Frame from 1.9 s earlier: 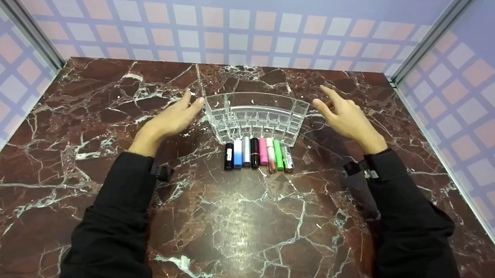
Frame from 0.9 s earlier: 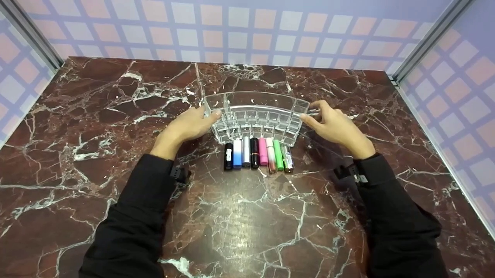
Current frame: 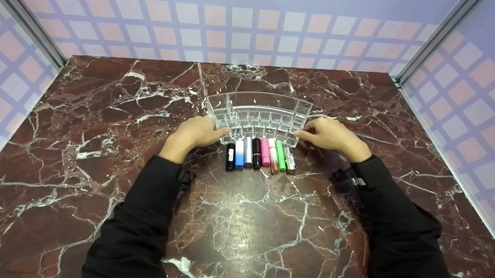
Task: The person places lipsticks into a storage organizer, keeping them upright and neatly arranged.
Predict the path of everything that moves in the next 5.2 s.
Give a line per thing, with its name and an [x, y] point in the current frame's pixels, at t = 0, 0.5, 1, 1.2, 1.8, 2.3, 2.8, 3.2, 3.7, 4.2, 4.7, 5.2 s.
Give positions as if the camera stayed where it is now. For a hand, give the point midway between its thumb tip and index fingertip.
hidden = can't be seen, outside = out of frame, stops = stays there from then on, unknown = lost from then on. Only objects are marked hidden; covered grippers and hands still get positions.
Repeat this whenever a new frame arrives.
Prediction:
right hand: [299, 135] [296, 136] [295, 137] [296, 137] [290, 143] [287, 147] [288, 148] [288, 148] [288, 150] [289, 150] [292, 154] [295, 151]

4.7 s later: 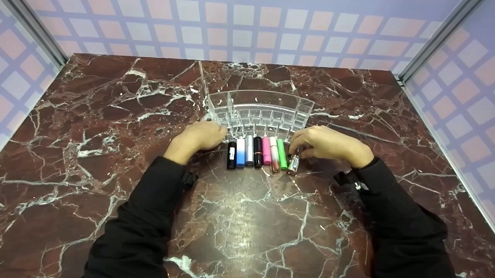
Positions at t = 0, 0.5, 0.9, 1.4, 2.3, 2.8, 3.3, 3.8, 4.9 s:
shiny metallic lipstick: [295, 161] [296, 160] [297, 146] [283, 131] [271, 123] [269, 123] [267, 118] [267, 120] [272, 121]
left hand: [220, 131] [220, 131] [221, 125] [226, 119] [260, 127] [260, 124] [254, 119] [254, 121] [257, 127]
right hand: [293, 152] [296, 149] [296, 138] [285, 126] [278, 125] [276, 126] [276, 120] [276, 121] [280, 113]

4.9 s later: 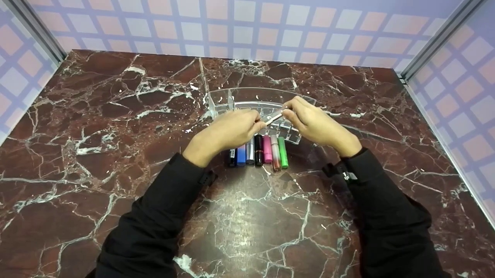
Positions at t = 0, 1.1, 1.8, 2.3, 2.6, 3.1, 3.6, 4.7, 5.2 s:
shiny metallic lipstick: [273, 119] [276, 123] [278, 124] [280, 125] [280, 125] [280, 125] [280, 124] [282, 123] [288, 117]
left hand: [258, 125] [263, 136] [268, 140] [272, 142] [274, 141] [276, 142] [276, 141] [275, 140] [258, 125]
right hand: [281, 111] [281, 112] [280, 113] [280, 113] [279, 111] [278, 111] [277, 109] [278, 108] [287, 98]

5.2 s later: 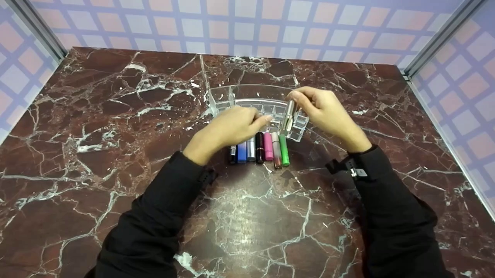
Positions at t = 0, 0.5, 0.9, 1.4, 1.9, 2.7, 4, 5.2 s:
shiny metallic lipstick: [289, 114] [299, 106] [300, 104] [307, 107] [304, 111] stops
left hand: [258, 122] [227, 111] [211, 111] stops
right hand: [288, 95] [300, 84] [303, 84] [308, 88] [303, 94] [302, 102] [305, 115] [300, 133]

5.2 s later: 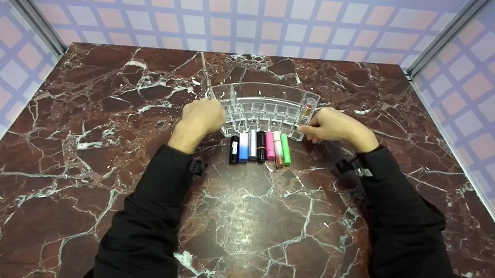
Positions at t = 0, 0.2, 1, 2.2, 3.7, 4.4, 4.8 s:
black lipstick with white label: [234, 149] [234, 149] [234, 149] [234, 149] [232, 154] [227, 157] [235, 150]
left hand: [214, 113] [214, 113] [215, 111] [228, 129] [222, 140] [223, 142] [229, 136]

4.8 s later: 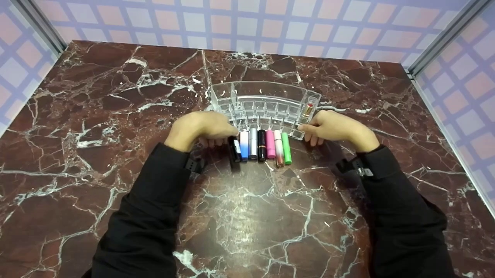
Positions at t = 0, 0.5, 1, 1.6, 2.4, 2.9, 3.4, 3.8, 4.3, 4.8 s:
black lipstick with white label: [235, 149] [243, 134] [255, 120] [268, 122] [273, 128] [270, 122] [270, 124] [269, 122] stops
left hand: [229, 135] [231, 118] [239, 106] [256, 109] [261, 113] [260, 109] [265, 109] [268, 107] stops
right hand: [301, 132] [303, 129] [291, 131] [280, 130] [278, 134] [276, 131] [275, 133] [273, 133] stops

